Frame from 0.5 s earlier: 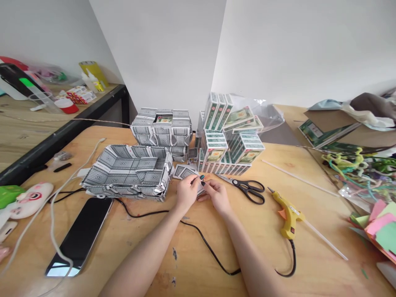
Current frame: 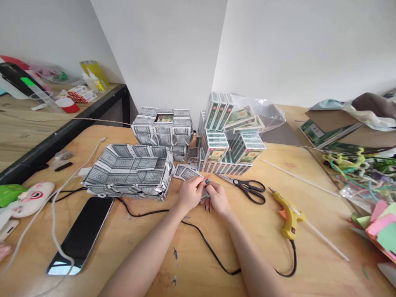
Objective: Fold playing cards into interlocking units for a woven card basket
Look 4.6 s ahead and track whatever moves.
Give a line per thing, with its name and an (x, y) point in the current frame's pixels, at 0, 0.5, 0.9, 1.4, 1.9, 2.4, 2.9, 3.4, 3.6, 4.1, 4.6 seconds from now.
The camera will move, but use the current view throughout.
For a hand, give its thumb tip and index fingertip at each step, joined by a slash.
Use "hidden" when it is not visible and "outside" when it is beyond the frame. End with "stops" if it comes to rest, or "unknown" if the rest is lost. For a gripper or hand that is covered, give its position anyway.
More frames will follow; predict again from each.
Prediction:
folded playing cards: (204, 191) (205, 191) (204, 190) (202, 189) (201, 189) (199, 185) (210, 182) (208, 185) (207, 183) stops
left hand: (203, 182)/(203, 189) (204, 180)/(204, 187) (203, 179)/(203, 185) (202, 178)/(202, 184) (202, 178)/(202, 184) (195, 175)/(198, 179) (205, 184)/(208, 181) (201, 185)/(206, 180) (202, 184)/(205, 179) (201, 180)/(200, 174) (199, 179)/(199, 169)
right hand: (205, 187)/(202, 192) (207, 190)/(203, 193) (208, 191)/(200, 190) (207, 192)/(197, 189) (206, 192)/(196, 188) (206, 182)/(202, 184) (214, 180)/(212, 181) (215, 181)/(213, 184) (213, 179)/(213, 179) (211, 181)/(207, 177) (214, 180)/(210, 175)

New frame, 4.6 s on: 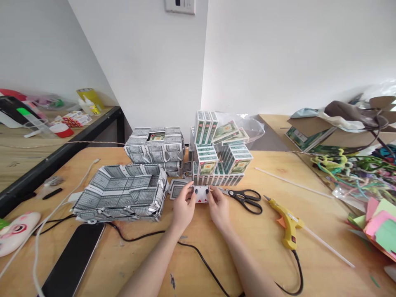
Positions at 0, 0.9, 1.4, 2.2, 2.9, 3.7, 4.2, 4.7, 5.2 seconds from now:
folded playing cards: (201, 195) (201, 198) (198, 198) (204, 198) (203, 195) (201, 203) (200, 198) (203, 198) (204, 199)
left hand: (194, 194)/(194, 183) (196, 194)/(197, 190) (193, 193)/(196, 193) (197, 199)/(201, 193) (198, 197)/(198, 187) (194, 198)/(202, 197) (195, 196)/(196, 185) (199, 196)/(201, 192) (196, 199)/(202, 192)
right hand: (209, 193)/(205, 188) (206, 194)/(204, 194) (205, 197)/(201, 194) (212, 194)/(209, 194) (211, 192)/(209, 192) (204, 193)/(202, 199) (207, 192)/(205, 195) stops

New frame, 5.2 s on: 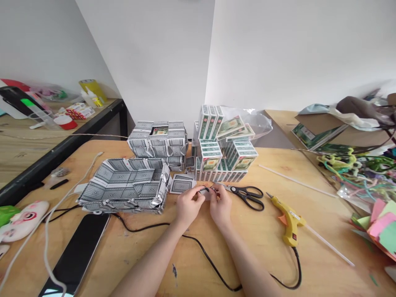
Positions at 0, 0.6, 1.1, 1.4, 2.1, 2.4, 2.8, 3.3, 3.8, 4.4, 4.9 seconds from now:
left hand: (198, 194)/(204, 187) (200, 191)/(202, 187) (197, 193)/(201, 186) (196, 192)/(200, 185) (197, 188)/(201, 184) (194, 186)/(199, 183) (193, 190)/(200, 183) (196, 187)/(200, 184) (200, 188)/(202, 184) (203, 194)/(207, 186) (202, 197)/(208, 187)
right hand: (213, 190)/(210, 191) (210, 191)/(209, 188) (210, 192)/(209, 189) (211, 192)/(210, 188) (210, 187)/(208, 185) (206, 190)/(202, 190) (206, 190)/(202, 188) (205, 190)/(202, 186) (210, 188)/(208, 182) (214, 188)/(212, 188) (215, 187)/(213, 187)

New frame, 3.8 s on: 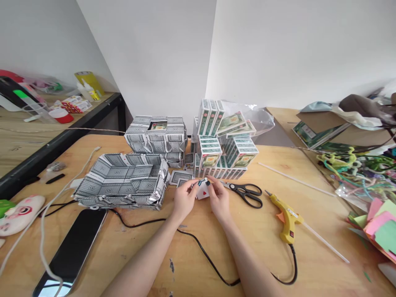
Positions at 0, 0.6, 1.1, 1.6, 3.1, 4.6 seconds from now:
left hand: (198, 184)/(201, 181) (201, 191)/(205, 183) (200, 194)/(206, 184) (199, 190)/(205, 182) (193, 185)/(199, 178) (194, 183)/(199, 178)

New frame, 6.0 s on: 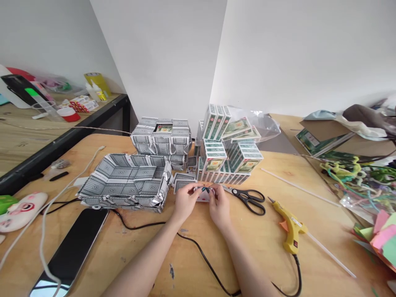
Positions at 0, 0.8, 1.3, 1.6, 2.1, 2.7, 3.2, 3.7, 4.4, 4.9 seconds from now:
folded playing cards: (204, 195) (205, 193) (206, 192) (203, 192) (205, 197) (205, 201) (206, 204) (204, 205) (203, 202) (208, 206)
left hand: (201, 189)/(203, 185) (197, 194)/(203, 187) (200, 193)/(204, 185) (197, 192)/(201, 183) (200, 197)/(205, 187) (199, 193)/(202, 192) (200, 195)/(204, 193) (201, 194)/(203, 193) (196, 201)/(195, 203) (204, 218)/(202, 219)
right hand: (211, 191)/(209, 191) (210, 192)/(208, 191) (213, 192)/(210, 188) (210, 192)/(208, 187) (212, 194)/(212, 191) (213, 194)/(203, 195) (211, 199)/(202, 199) (210, 211)/(201, 200) (215, 208)/(209, 203) (214, 204)/(217, 208)

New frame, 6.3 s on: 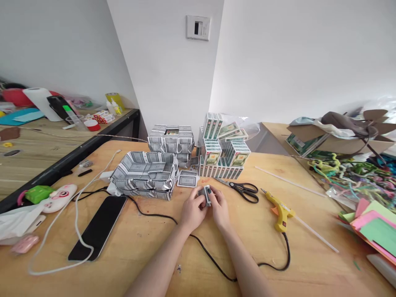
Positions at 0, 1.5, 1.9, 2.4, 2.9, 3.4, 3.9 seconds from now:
folded playing cards: (205, 196) (204, 194) (215, 189) (208, 193) stops
left hand: (203, 205)/(203, 210) (205, 205)/(204, 210) (200, 192)/(201, 196) (203, 195)/(208, 190) (207, 202)/(204, 183) (202, 201)/(204, 184) (201, 201)/(205, 185)
right hand: (210, 192)/(208, 187) (206, 194)/(206, 190) (212, 193)/(220, 183) (204, 199)/(210, 183) (213, 192)/(211, 184) (210, 192)/(205, 192) (211, 195)/(211, 196)

